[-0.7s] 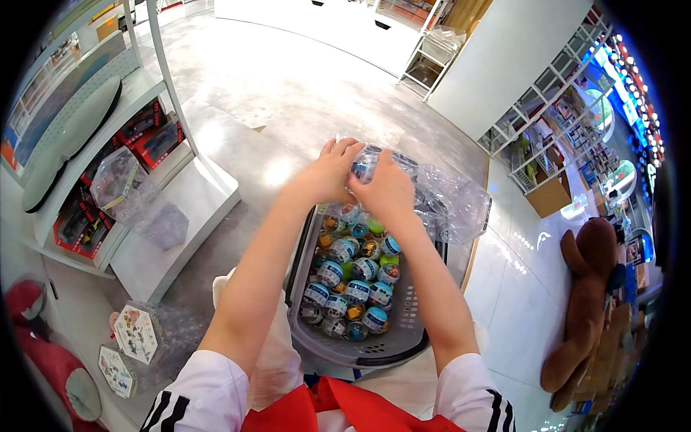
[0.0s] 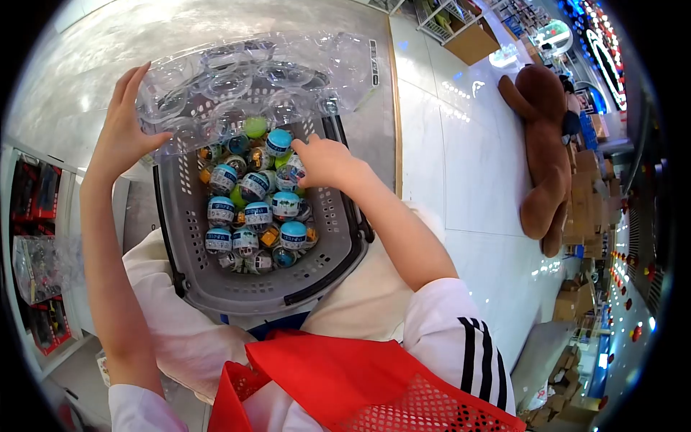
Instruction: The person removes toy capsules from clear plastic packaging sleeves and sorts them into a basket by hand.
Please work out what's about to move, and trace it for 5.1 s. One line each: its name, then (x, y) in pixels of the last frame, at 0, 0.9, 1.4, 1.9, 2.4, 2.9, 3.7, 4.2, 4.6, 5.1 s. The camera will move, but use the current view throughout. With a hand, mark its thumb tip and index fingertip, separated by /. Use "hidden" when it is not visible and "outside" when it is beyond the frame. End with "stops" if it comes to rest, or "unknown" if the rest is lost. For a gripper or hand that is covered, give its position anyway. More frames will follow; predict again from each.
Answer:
clear plastic packaging sleeve: (254, 92) (137, 61) (18, 253) hidden hidden (60, 326) (61, 324) stops
blue and clear toy capsule: (292, 172) (312, 214) stops
blue and clear toy capsule: (223, 177) (223, 177) (223, 177) (223, 177) (223, 177) (223, 177) (223, 177) (223, 177) (223, 177) (253, 157)
left hand: (161, 129)/(150, 62) (76, 101)/(87, 96) unknown
right hand: (304, 186)/(300, 151) (292, 195)/(284, 172) (263, 188)/(254, 159) (275, 189)/(265, 158) (284, 193)/(276, 164) (278, 195)/(270, 171) (292, 164)/(292, 128) (334, 169)/(335, 128) (323, 147)/(321, 113) (282, 150)/(270, 133)

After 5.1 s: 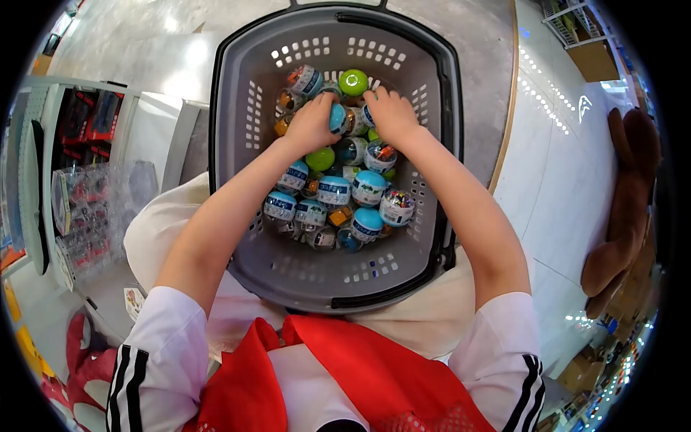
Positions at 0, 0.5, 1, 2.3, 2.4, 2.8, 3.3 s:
blue and clear toy capsule: (371, 113) (367, 92) (423, 99) (336, 117) (329, 122) stops
blue and clear toy capsule: (343, 119) (345, 120) (349, 118) (307, 130) (306, 128) (296, 133) (302, 133)
left hand: (337, 137)/(336, 99) (347, 138)/(340, 102) (349, 116)/(346, 109) (313, 150)/(295, 111) (311, 147)/(293, 108) (298, 154)/(290, 120) (306, 155)/(297, 120)
right hand: (382, 120)/(371, 97) (370, 73)/(362, 87) (439, 84)/(419, 79) (329, 130)/(330, 100) (323, 133)/(323, 106) (364, 154)/(376, 131) (382, 221)/(392, 177)

